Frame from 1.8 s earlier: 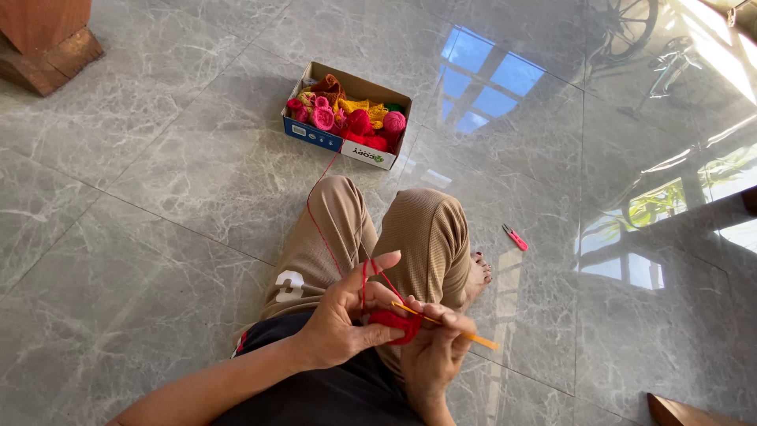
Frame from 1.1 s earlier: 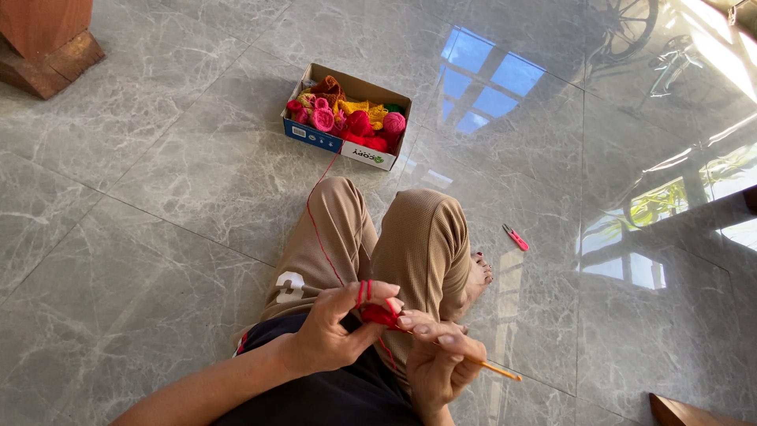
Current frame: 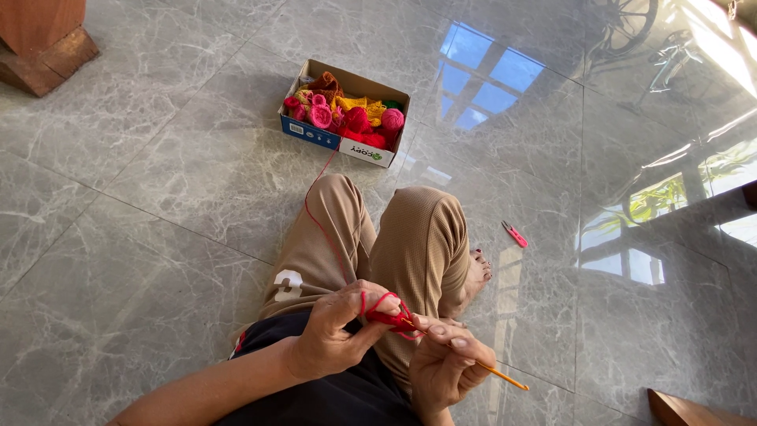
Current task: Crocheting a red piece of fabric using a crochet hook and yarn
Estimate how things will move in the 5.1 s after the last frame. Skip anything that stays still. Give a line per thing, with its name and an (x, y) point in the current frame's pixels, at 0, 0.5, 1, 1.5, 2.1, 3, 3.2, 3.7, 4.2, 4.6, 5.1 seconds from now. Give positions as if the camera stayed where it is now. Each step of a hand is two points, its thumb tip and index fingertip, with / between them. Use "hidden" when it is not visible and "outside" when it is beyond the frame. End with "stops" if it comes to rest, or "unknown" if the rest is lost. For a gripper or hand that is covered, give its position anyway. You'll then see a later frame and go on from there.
orange crochet hook: (471, 359) (474, 348) (469, 371) (447, 348) (445, 332) (477, 357) (476, 368) (478, 373) (427, 355) (461, 368) (469, 348)
red crocheted piece: (393, 319) (400, 334) (399, 330) (397, 326) (399, 329) (403, 343) (399, 338) (404, 339) (399, 339) (396, 343) (392, 334)
left hand: (396, 325)/(393, 309) (401, 340)/(397, 326) (406, 338)/(401, 322) (395, 332)/(386, 288) (393, 334)/(383, 268) (398, 338)/(406, 326) (403, 340)/(402, 315) (406, 340)/(409, 321) (405, 343)/(374, 233) (393, 348)/(385, 233) (392, 343)/(407, 271)
right hand: (470, 358)/(460, 345) (483, 354)/(466, 340) (462, 369)/(461, 362) (450, 357)/(447, 347) (460, 338)/(449, 331) (475, 364)/(458, 349) (469, 372)/(458, 353) (476, 377)/(467, 360) (419, 354)/(419, 347) (462, 376)/(458, 361) (481, 359)/(467, 340)

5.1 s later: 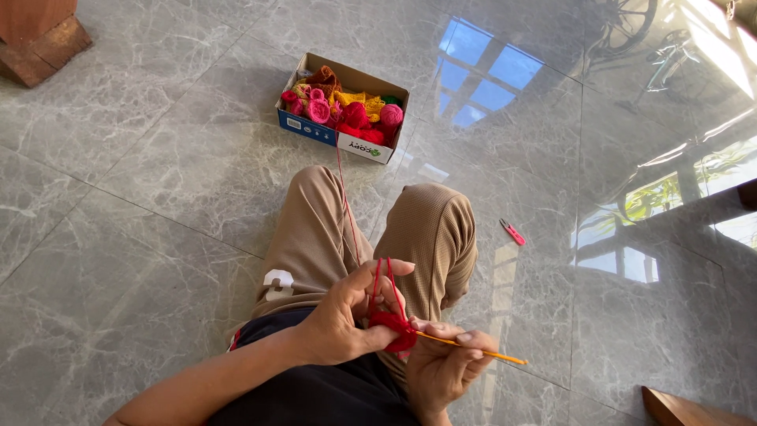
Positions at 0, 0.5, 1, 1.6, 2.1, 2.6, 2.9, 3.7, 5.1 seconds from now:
orange crochet hook: (468, 347) (440, 332) (433, 341) (466, 343) (434, 332) (451, 336) (465, 344) (457, 363) (470, 363)
red crocheted piece: (393, 331) (405, 332) (400, 333) (383, 319) (402, 330) (392, 329) (381, 321) (375, 321) (381, 325)
left hand: (393, 340)/(408, 269) (406, 339)/(411, 262) (407, 343)/(400, 248) (389, 325)/(398, 246) (411, 345)/(403, 250) (397, 332)/(394, 244) (388, 326)/(394, 242) (381, 324)/(393, 243) (384, 331)/(403, 258)
right hand: (479, 358)/(466, 338) (438, 339)/(434, 328) (424, 341)/(432, 338) (470, 352)/(463, 335) (428, 329)/(424, 321) (459, 343)/(449, 329) (470, 354)/(459, 335) (453, 366)/(449, 352) (475, 371)/(468, 353)

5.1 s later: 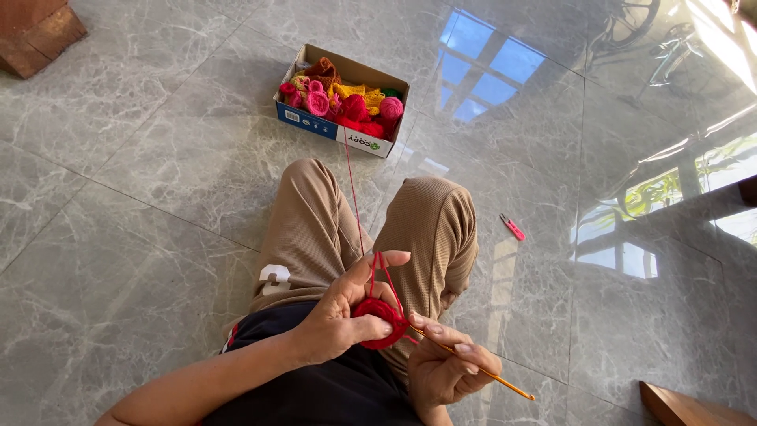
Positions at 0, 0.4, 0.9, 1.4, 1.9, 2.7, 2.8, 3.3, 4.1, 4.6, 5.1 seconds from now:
orange crochet hook: (470, 361) (471, 362) (476, 360) (461, 338) (443, 334) (463, 331) (468, 336) (473, 357) (440, 350) (442, 345) (446, 333)
red crocheted piece: (380, 323) (396, 348) (389, 343) (396, 329) (389, 310) (392, 326) (391, 329) (389, 329) (402, 330) stops
left hand: (382, 329)/(403, 255) (404, 356)/(401, 245) (397, 345)/(398, 242) (404, 341)/(408, 258) (392, 321)/(393, 254) (397, 345)/(405, 275) (394, 343)/(399, 291) (391, 332)/(396, 315) (399, 335)/(399, 287) (398, 336)/(393, 281) (403, 338)/(398, 263)
right hand: (475, 370)/(468, 351) (468, 369)/(462, 348) (477, 367)/(471, 347) (467, 346)/(458, 329) (441, 333)/(440, 326) (478, 339)/(466, 324) (480, 345)/(468, 329) (470, 365)/(459, 346) (442, 361)/(441, 351) (450, 352)/(439, 341) (459, 343)/(447, 331)

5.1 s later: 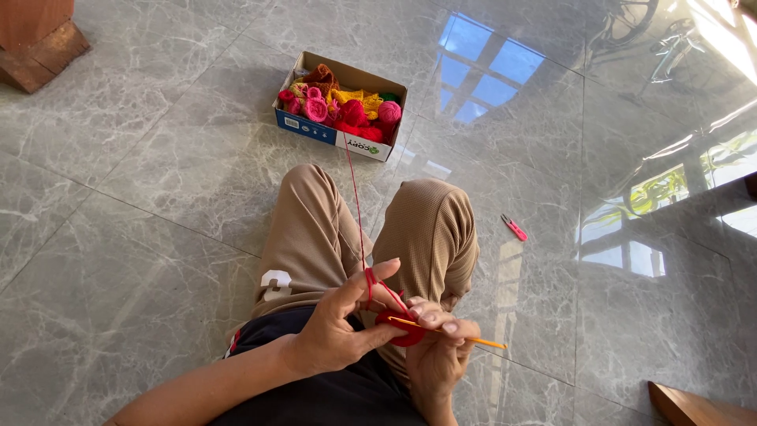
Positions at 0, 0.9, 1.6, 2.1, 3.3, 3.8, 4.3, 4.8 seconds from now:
orange crochet hook: (447, 333) (476, 354) (429, 361) (439, 356) (420, 336) (436, 341) (435, 339) (456, 352)
red crocheted piece: (400, 328) (406, 328) (404, 339) (397, 338) (392, 324) (398, 329) (397, 334) (379, 322)
left hand: (403, 337)/(396, 263) (399, 330)/(401, 329) (404, 346)/(392, 263) (396, 340)/(391, 247) (389, 333)/(405, 278) (408, 337)/(413, 271) (398, 333)/(418, 280) (379, 325)/(404, 278)
right hand: (460, 342)/(447, 330) (474, 357)/(461, 342) (420, 370)/(424, 363) (435, 356)/(434, 348) (414, 338)/(415, 336) (427, 339)/(425, 334) (431, 344)/(431, 337) (458, 358)/(454, 343)

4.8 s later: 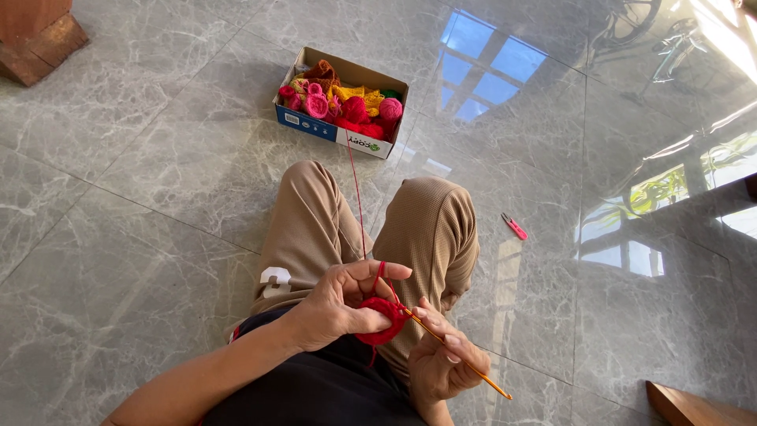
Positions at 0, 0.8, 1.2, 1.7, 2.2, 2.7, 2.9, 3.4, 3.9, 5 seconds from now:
orange crochet hook: (455, 351) (430, 335) (439, 345) (474, 349) (475, 351) (463, 365) (452, 375) (434, 344) (468, 344) (440, 342)
red crocheted piece: (378, 321) (393, 327) (403, 334) (389, 320) (391, 330) (402, 330) (401, 323) (400, 336) (391, 319) (399, 334)
left hand: (379, 324)/(405, 277) (407, 342)/(384, 234) (403, 347)/(410, 254) (386, 331)/(398, 272) (389, 333)/(399, 303) (406, 340)/(402, 283) (403, 332)/(394, 269) (399, 340)/(398, 249) (389, 326)/(405, 269) (408, 340)/(418, 272)
right hand: (457, 357)/(453, 342) (422, 333)/(421, 329) (441, 355)/(442, 350) (480, 355)/(468, 338) (470, 356)/(460, 341) (462, 369)/(461, 354) (435, 364)/(443, 360) (427, 346)/(430, 341) (476, 354)/(465, 335) (425, 334)/(423, 326)

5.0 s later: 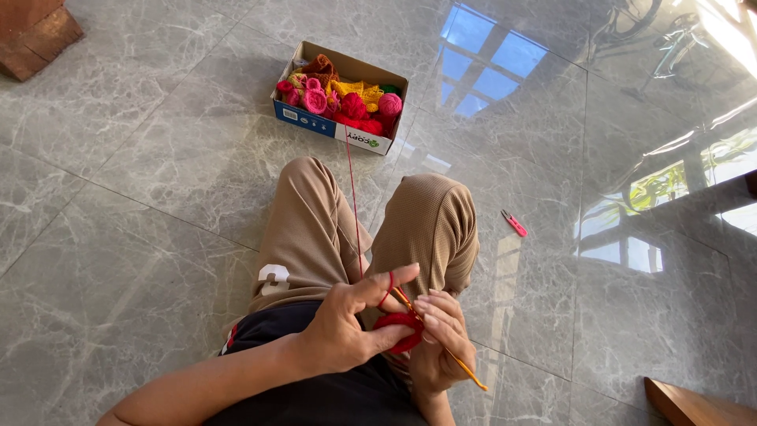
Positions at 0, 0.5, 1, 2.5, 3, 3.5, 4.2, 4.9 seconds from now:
orange crochet hook: (440, 338) (461, 346) (433, 339) (470, 338) hidden hidden hidden hidden
red crocheted piece: (399, 331) (378, 320) (396, 334) (451, 374) hidden hidden hidden hidden
red yarn ball: (354, 105) (354, 105) (354, 105) (354, 105) (356, 116) (371, 103) (380, 96) (360, 63)
left hand: (408, 337)/(417, 269) (384, 321)/(402, 262) (404, 337)/(401, 249) (378, 331)/(368, 324) (329, 198)/(333, 194) (396, 97)/(391, 98) (384, 115)/(361, 113) (386, 19)/(368, 2)
right hand: (425, 330)/(423, 323) (464, 353)/(457, 335) (427, 333)/(423, 329) (479, 346)/(481, 337) unknown

